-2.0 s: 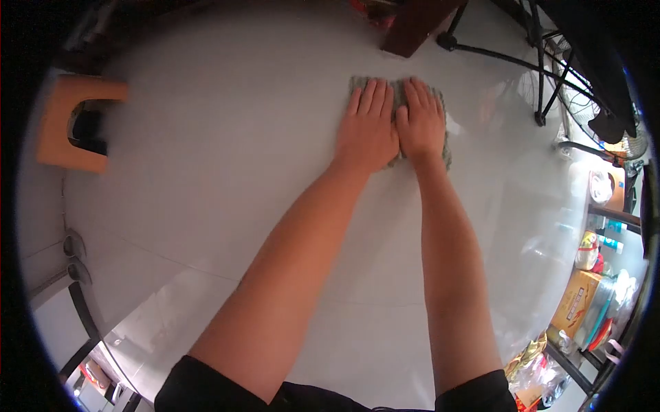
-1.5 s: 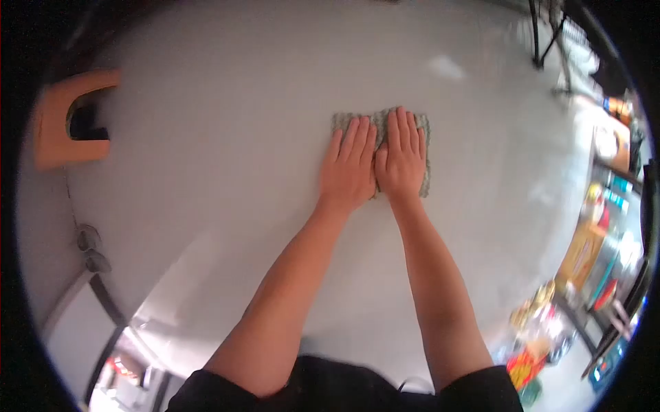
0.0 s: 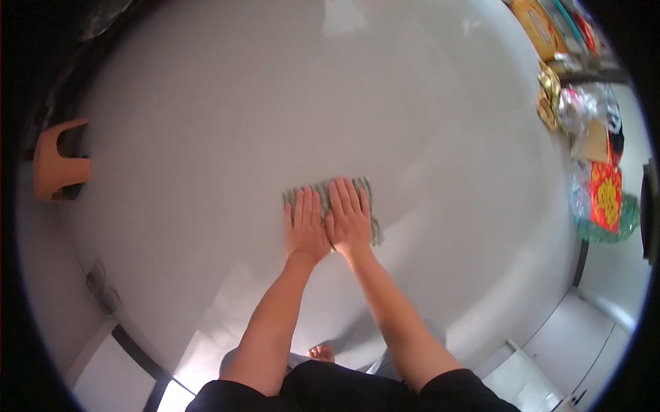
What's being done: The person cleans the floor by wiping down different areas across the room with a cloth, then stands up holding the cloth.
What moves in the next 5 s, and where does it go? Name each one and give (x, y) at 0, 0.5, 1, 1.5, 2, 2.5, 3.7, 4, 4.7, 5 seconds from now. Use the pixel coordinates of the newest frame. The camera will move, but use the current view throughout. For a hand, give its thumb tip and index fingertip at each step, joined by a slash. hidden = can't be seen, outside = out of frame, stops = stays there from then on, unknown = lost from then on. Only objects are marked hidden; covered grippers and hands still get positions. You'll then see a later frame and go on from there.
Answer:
green striped cleaning cloth: (332, 214) (337, 224) (392, 314) (399, 286) (348, 262) (436, 358) (444, 360) (440, 334) (305, 278) (293, 244)
left hand: (329, 219)/(314, 194) (323, 223)/(313, 198) (383, 315)/(402, 300) (393, 285)/(406, 262) (343, 266)/(362, 243) (434, 356)/(449, 352) (445, 359)/(458, 355) (434, 330)/(453, 323) (304, 285)/(281, 266) (289, 244)/(267, 227)
right hand: (334, 214)/(337, 186) (334, 223)/(343, 197) (391, 311)/(410, 304) (397, 284)/(420, 273) (340, 254)/(360, 238) (438, 358)/(447, 357) (450, 360)/(457, 362) (443, 332)/(456, 331) (303, 277)/(297, 257) (291, 241)/(287, 219)

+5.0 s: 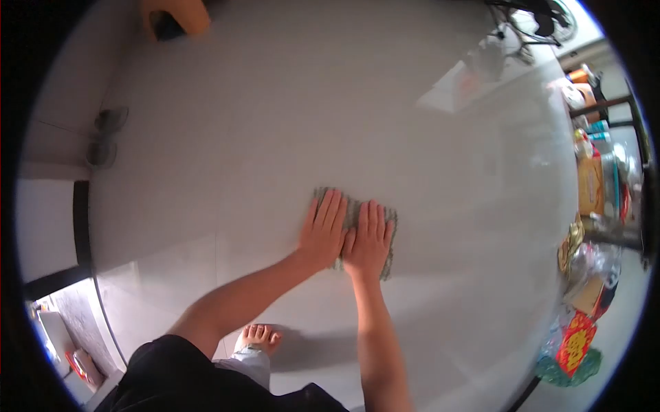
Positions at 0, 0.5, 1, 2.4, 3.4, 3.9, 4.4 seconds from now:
green striped cleaning cloth: (353, 233) (367, 115) (378, 67) outside (385, 6) outside (349, 57)
left hand: (345, 231)/(341, 200) (363, 115)/(359, 92) (373, 60)/(364, 43) outside (379, 3)/outside outside (339, 58)/(348, 50)
right hand: (354, 228)/(367, 206) (370, 114)/(379, 96) (382, 63)/(385, 49) outside (380, 4)/(381, 6) outside (349, 52)/(369, 51)

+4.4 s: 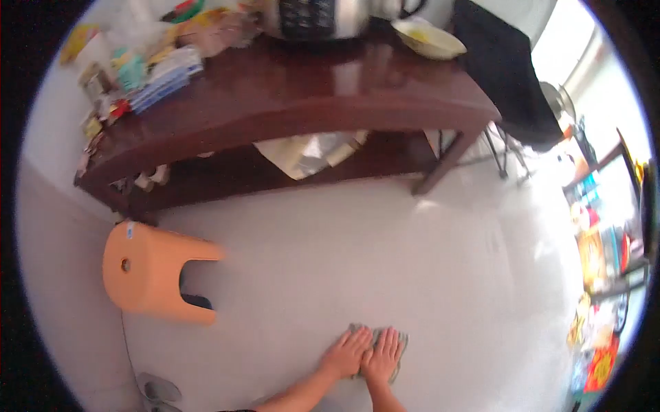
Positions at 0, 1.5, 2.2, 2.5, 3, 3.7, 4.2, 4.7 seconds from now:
green striped cleaning cloth: (373, 352) (365, 405) outside outside outside outside outside outside
left hand: (366, 357)/(369, 337) (360, 402)/(377, 389) outside outside outside outside outside outside
right hand: (373, 351)/(388, 334) (365, 401)/(384, 394) outside outside outside outside outside outside

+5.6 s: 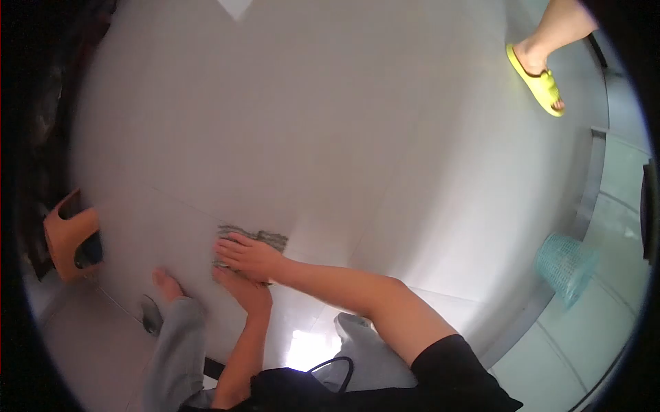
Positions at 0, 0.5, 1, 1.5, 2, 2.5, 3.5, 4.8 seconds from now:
green striped cleaning cloth: (249, 253) (433, 218) (429, 247) (246, 217) (356, 188) (445, 291) (381, 173) (390, 193)
left hand: (250, 263)/(221, 259) (426, 219)/(426, 190) (414, 256)/(425, 223) (238, 238)/(208, 228) (344, 202)/(326, 162) (427, 297)/(444, 282) (394, 154)/(394, 133) (389, 191)/(393, 165)
right hand: (239, 264)/(220, 249) (433, 208)/(450, 190) (429, 240)/(445, 220) (232, 228)/(217, 206) (347, 185)/(353, 154) (443, 286)/(460, 277) (389, 176)/(393, 150) (421, 254)/(417, 237)

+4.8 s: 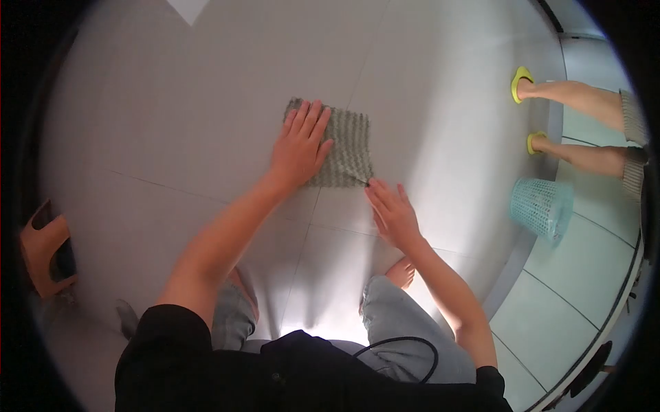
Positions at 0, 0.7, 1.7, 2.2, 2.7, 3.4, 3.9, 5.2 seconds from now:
green striped cleaning cloth: (330, 144) (325, 144) (365, 191) (421, 253) (468, 243) (479, 248) (445, 280) (442, 282)
left hand: (328, 140)/(328, 110) (338, 157)/(328, 117) (357, 192)/(355, 163) (423, 254)/(434, 243) (468, 245)/(478, 232) (480, 246)/(487, 243) (442, 280)/(451, 275) (443, 285)/(445, 280)
right hand: (379, 212)/(370, 191) (353, 137)/(352, 111) (359, 191)/(372, 168) (421, 256)/(436, 254) (470, 245)/(479, 242) (480, 251)/(488, 251) (443, 281)/(450, 280) (438, 282)/(447, 281)

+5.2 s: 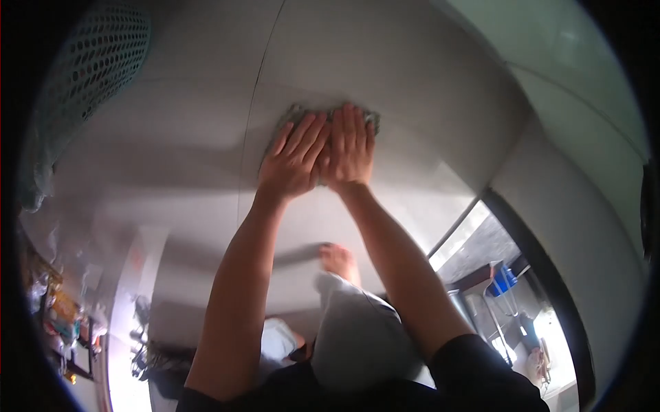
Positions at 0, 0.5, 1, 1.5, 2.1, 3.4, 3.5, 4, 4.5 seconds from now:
green striped cleaning cloth: (325, 144) (309, 136) (382, 26) (395, 57) (397, 190) (454, 77) (444, 115) (420, 197) (493, 114)
left hand: (322, 156)/(326, 130) (308, 142)/(298, 113) (377, 28)/outside (391, 67)/(387, 35) (396, 200)/(394, 179) (443, 78)/(463, 51) (433, 118)/(448, 89) (413, 207)/(422, 183) (493, 117)/(504, 94)
right hand: (323, 150)/(336, 115) (309, 138)/(313, 100) (394, 28)/(396, 3) (397, 55)/(408, 25) (398, 196)/(404, 173) (453, 82)/(472, 62) (442, 121)/(461, 97) (419, 201)/(428, 185) (495, 118)/(508, 104)

